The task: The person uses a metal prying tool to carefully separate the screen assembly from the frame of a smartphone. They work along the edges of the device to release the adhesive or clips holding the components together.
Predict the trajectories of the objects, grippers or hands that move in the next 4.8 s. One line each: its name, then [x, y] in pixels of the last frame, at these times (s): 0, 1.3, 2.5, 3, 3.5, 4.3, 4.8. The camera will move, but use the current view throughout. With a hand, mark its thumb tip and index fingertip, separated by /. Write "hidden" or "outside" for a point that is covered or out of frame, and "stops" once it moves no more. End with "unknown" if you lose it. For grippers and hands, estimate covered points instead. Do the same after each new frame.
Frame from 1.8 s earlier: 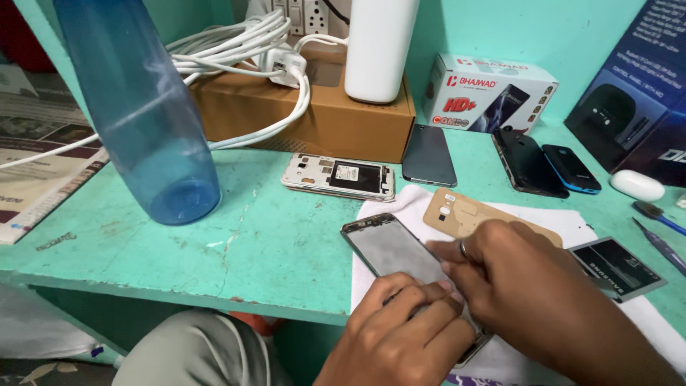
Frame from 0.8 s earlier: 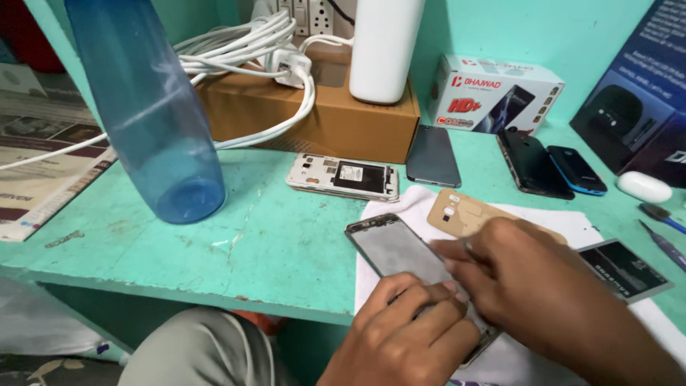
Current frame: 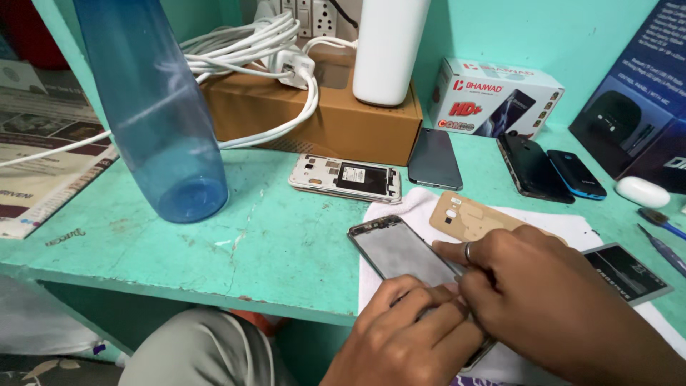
flat metal prying blade: hidden [429, 244] [432, 246] [432, 247] [436, 250] [604, 287] [612, 293]
right hand: [458, 270]/[478, 294] [461, 265]/[490, 281] [470, 280]/[499, 287] [456, 269]/[488, 278] [470, 276]/[501, 283] [455, 276]/[477, 287] [453, 272]/[479, 281]

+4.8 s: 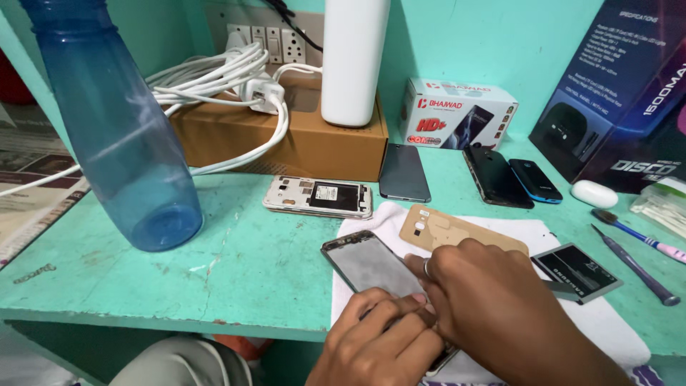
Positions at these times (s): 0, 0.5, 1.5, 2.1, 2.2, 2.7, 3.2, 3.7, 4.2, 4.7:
left hand: [426, 347]/[427, 332] [425, 347]/[425, 333] [428, 344]/[431, 326] [424, 344]/[427, 324] [431, 344]/[431, 330] [426, 345]/[431, 326] [419, 351]/[424, 330] [427, 353]/[427, 329] [421, 354]/[427, 329] [422, 365]/[431, 336]
right hand: [419, 279]/[444, 286] [428, 292]/[435, 290] [433, 285]/[437, 292] [423, 279]/[428, 279] [425, 274]/[441, 286] [421, 283]/[452, 292] [409, 263]/[439, 269] [415, 265]/[437, 268] [412, 263]/[441, 273] [406, 255]/[428, 260]

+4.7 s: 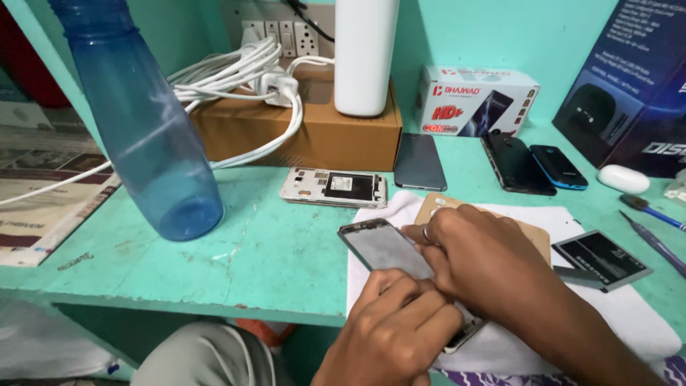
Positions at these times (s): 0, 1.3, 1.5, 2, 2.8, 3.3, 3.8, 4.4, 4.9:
left hand: [434, 356]/[443, 328] [443, 336]/[442, 323] [431, 351]/[439, 325] [442, 336]/[443, 320] stops
right hand: [418, 249]/[440, 254] [428, 262]/[429, 256] [427, 256]/[436, 256] [426, 257]/[419, 248] [419, 257]/[436, 256] [415, 247]/[430, 250] [426, 258]/[462, 270] [415, 249]/[437, 253] [425, 259]/[433, 254]

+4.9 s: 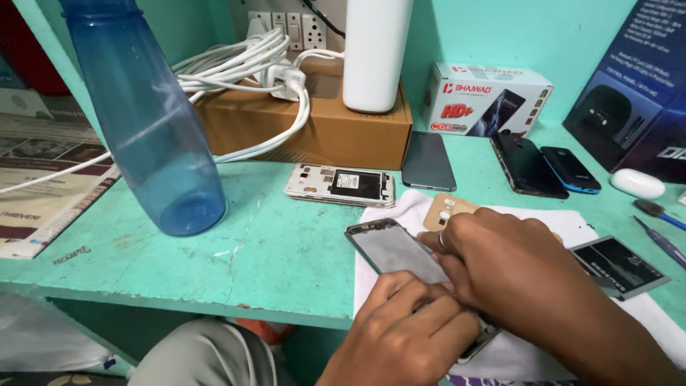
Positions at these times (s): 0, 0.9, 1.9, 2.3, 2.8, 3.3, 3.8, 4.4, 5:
flat metal prying blade: [603, 283] [597, 285] [612, 294] [593, 283] [588, 281] [591, 281] [597, 284] [429, 243] [428, 241]
left hand: [456, 340]/[462, 325] [454, 347]/[461, 326] [457, 346]/[466, 326] [457, 345]/[461, 341] [454, 346]/[460, 334] [455, 343]/[459, 330] [456, 343]/[459, 331] [456, 334]/[455, 334] [436, 311]/[434, 301]
right hand: [440, 260]/[448, 255] [447, 261]/[457, 268] [449, 265]/[471, 273] [431, 251]/[434, 251] [441, 258]/[462, 272] [438, 253]/[458, 263] [443, 261]/[464, 269] [468, 279]/[496, 303] [458, 270]/[480, 277]

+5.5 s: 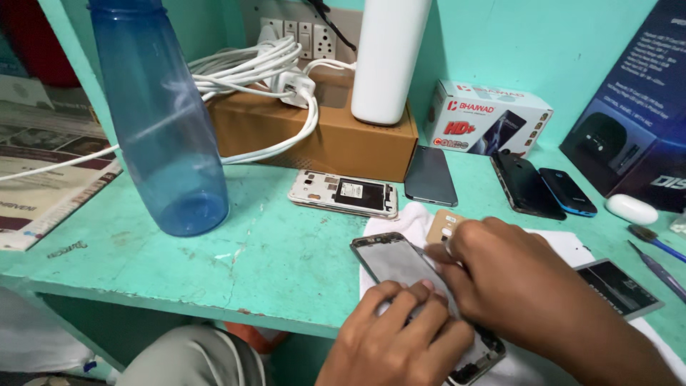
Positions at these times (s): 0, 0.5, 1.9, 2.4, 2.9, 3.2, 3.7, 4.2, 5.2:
flat metal prying blade: [421, 251] [428, 257] [441, 267] [436, 264] [426, 262] [435, 263] [434, 260] [435, 260] [607, 309]
left hand: [454, 342]/[450, 333] [457, 340]/[454, 329] [461, 346]/[458, 339] [460, 350]/[456, 342] [460, 352]/[454, 352] [456, 351]/[457, 341] [446, 352]/[455, 331] [449, 358]/[454, 336] [452, 356]/[454, 337]
right hand: [444, 267]/[463, 276] [456, 276]/[472, 280] [468, 288]/[456, 278] [463, 280]/[461, 274] [443, 276]/[460, 277] [463, 285]/[466, 283] [461, 278]/[482, 281] [458, 284]/[465, 275] [451, 278]/[457, 268]

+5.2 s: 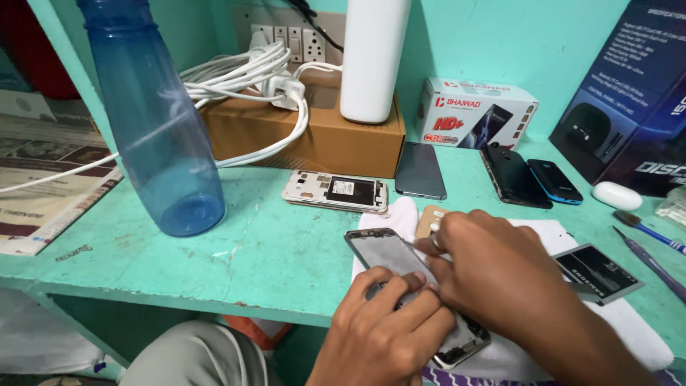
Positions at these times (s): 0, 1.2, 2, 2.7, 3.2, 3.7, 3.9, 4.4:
flat metal prying blade: [579, 288] [417, 250] [417, 253] [405, 237] [578, 286] [580, 289] [414, 248] [418, 252]
left hand: [433, 337]/[434, 319] [428, 343]/[437, 318] [425, 346]/[437, 317] [421, 353]/[438, 317] [429, 346]/[439, 316] [429, 342]/[439, 317] [424, 343]/[439, 315] [433, 330]/[438, 317]
right hand: [434, 266]/[441, 256] [444, 273]/[458, 268] [451, 272]/[458, 265] [427, 254]/[428, 243] [429, 256]/[442, 253] [428, 262]/[430, 251] [445, 271]/[461, 272] [441, 273]/[464, 269]

